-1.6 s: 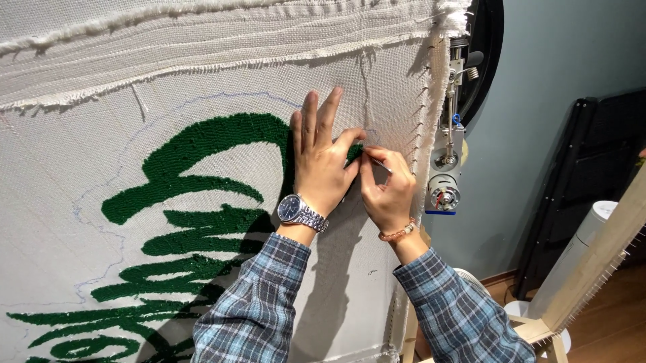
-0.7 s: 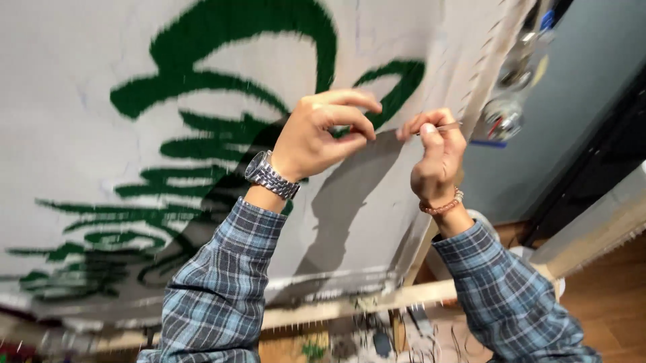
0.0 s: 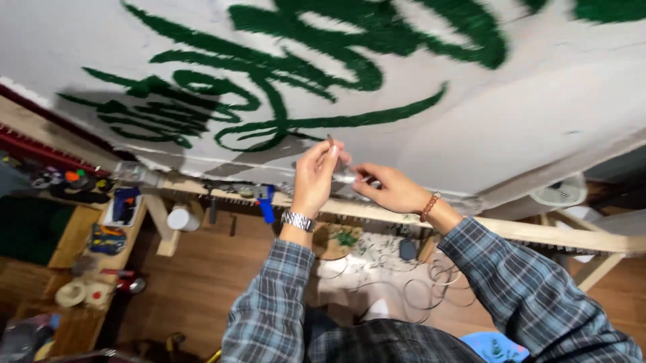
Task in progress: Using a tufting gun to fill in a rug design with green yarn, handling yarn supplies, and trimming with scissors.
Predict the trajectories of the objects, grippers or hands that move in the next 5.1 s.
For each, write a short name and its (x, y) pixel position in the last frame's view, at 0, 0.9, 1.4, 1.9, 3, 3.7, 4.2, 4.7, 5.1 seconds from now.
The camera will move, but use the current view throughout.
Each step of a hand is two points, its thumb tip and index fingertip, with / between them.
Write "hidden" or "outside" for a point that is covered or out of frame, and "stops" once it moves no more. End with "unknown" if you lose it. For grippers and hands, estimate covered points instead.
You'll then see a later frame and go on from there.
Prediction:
small silver scissors: hidden (299, 187) (300, 204) (410, 199) outside outside outside outside outside
thin metal tweezers: (331, 144) (292, 177) (277, 189) (385, 137) outside outside outside outside outside
left hand: (335, 148)/(343, 144) (261, 219)/(263, 223) (294, 188)/(294, 181) (417, 148)/(416, 139) outside outside outside outside outside
right hand: (354, 180)/(350, 174) (305, 207)/(305, 204) (303, 209)/(301, 202) (416, 194)/(409, 165) outside outside outside outside outside

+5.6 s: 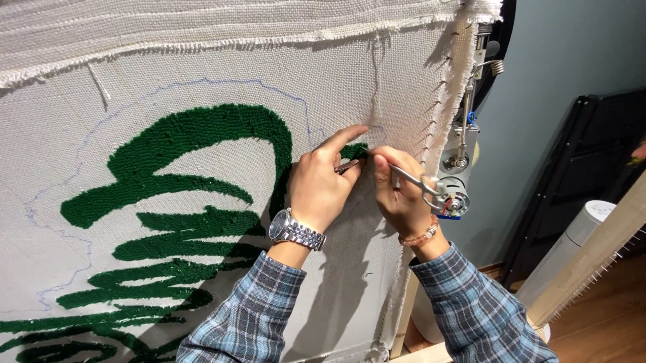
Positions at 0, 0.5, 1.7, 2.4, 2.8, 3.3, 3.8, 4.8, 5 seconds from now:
small silver scissors: (412, 179) (406, 180) (415, 183) (400, 182) (417, 183) (406, 180) (417, 178) (439, 170) (433, 183)
left hand: (358, 166)/(366, 129) (358, 167)/(366, 129) (358, 166)/(365, 127) (356, 168)/(364, 128) (357, 167)/(366, 129) (355, 169)/(366, 130) (356, 167)/(365, 129) (320, 150)/(327, 114) (296, 138)/(316, 110)
right hand: (380, 158)/(373, 149) (374, 157)/(371, 149) (382, 162)/(375, 155) (364, 162)/(361, 154) (384, 164)/(376, 156) (374, 160)/(371, 154) (379, 158)/(373, 153) (406, 155)/(383, 160) (403, 166)/(378, 172)

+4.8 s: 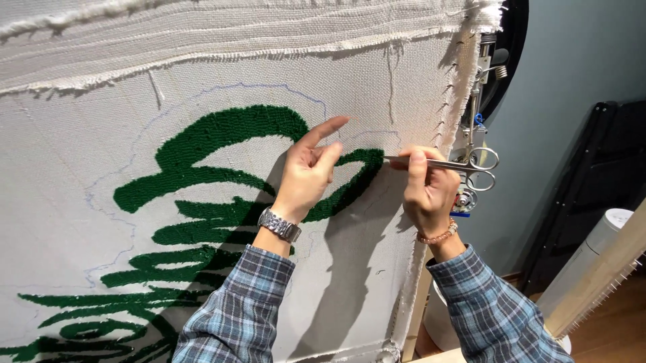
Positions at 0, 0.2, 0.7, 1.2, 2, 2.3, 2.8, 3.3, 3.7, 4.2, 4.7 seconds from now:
small silver scissors: (446, 165) (441, 177) (413, 183) (422, 180) (426, 183) (416, 183) (343, 193) (315, 204) (311, 138) (315, 94) (315, 90)
thin metal tweezers: hidden hidden (315, 167) (321, 177) (304, 185) (314, 194) (330, 245) (332, 241) (392, 182) (389, 159) (407, 157)
left hand: (337, 147)/(344, 115) (316, 136)/(335, 111) (335, 163)/(336, 126) (338, 160)/(335, 157) (320, 157)/(321, 159) (325, 174)/(333, 164) (342, 218)/(365, 221) (344, 226)/(349, 192) (338, 161)/(339, 148) (346, 133)/(332, 125) (362, 135)/(327, 126)
right hand: (416, 151)/(395, 157) (413, 162)/(390, 168) (382, 171)/(365, 176) (394, 170)/(374, 181) (395, 176)/(377, 192) (388, 182)/(373, 202) (356, 220)/(352, 246) (331, 265)/(337, 265) (368, 187)/(369, 178) (371, 160)/(371, 150) (390, 157)/(391, 147)

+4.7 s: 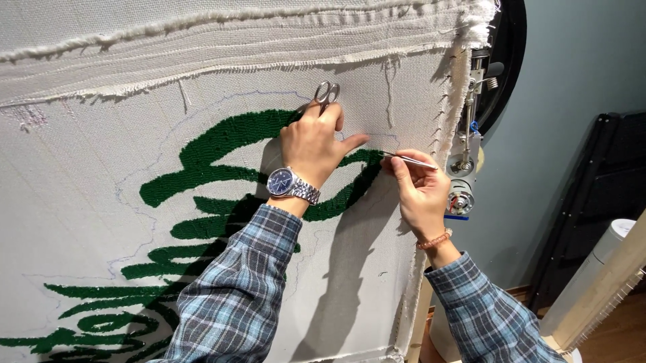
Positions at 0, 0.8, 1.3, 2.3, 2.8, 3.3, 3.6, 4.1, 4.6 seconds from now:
thin metal tweezers: (410, 160) (375, 167) (376, 168) (388, 166) (384, 163) (392, 178) (390, 166) stops
left hand: (368, 140)/(335, 131) (356, 144)/(340, 120) (355, 143)/(341, 119) (362, 143)/(341, 118) (364, 141)/(341, 119) stops
right hand: (394, 160)/(395, 152) (360, 165)/(360, 157) (360, 165)/(361, 158) (370, 160)/(374, 154) (367, 156)/(369, 153) (369, 170)/(370, 166) (372, 160)/(377, 155) stops

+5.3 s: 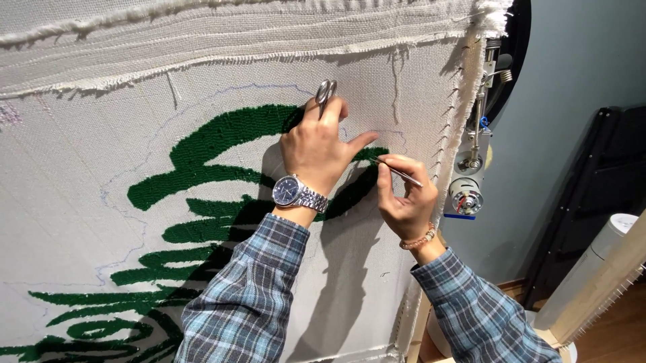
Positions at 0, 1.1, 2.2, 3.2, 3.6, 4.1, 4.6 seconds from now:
small silver scissors: (324, 96) (325, 96) (325, 96) (323, 96) (341, 93) (341, 75) (341, 104)
thin metal tweezers: (401, 173) (395, 163) (402, 167) (413, 173) (421, 177) (431, 167) (424, 178)
left hand: (379, 138)/(342, 117) (378, 139)/(344, 115) (376, 137)/(344, 116) (368, 135)/(343, 117) (390, 138)/(350, 105) (380, 125)/(354, 104) (355, 130)/(355, 126)
right hand: (381, 165)/(385, 162) (379, 154)/(381, 153) (384, 159)/(388, 155) (391, 160)/(392, 161) (404, 169)/(408, 166) (416, 161)/(418, 154) (409, 173)/(412, 166)

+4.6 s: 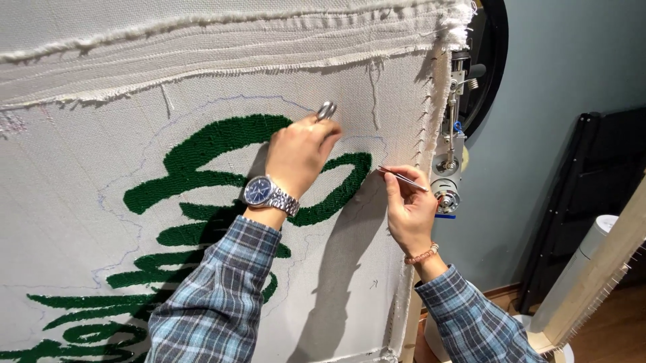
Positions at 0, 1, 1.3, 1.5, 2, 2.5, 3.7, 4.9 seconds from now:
small silver scissors: (325, 112) (323, 137) stops
thin metal tweezers: (403, 178) (365, 171) (363, 169) (370, 168) (381, 178) (366, 169) (395, 170) (386, 173)
left hand: (339, 136)/(339, 132) (345, 166)/(344, 143) (345, 165)/(344, 143) (345, 166)/(344, 142) (350, 165)/(345, 141) (346, 165)/(344, 141) (349, 168)/(345, 142) (338, 150)/(345, 141)
right hand: (389, 175)/(392, 168) (349, 163)/(352, 160) (348, 161)/(350, 159) (352, 159)/(354, 157) (362, 167)/(366, 166) (350, 160)/(352, 158) (376, 158)/(378, 160) (362, 162)/(365, 162)

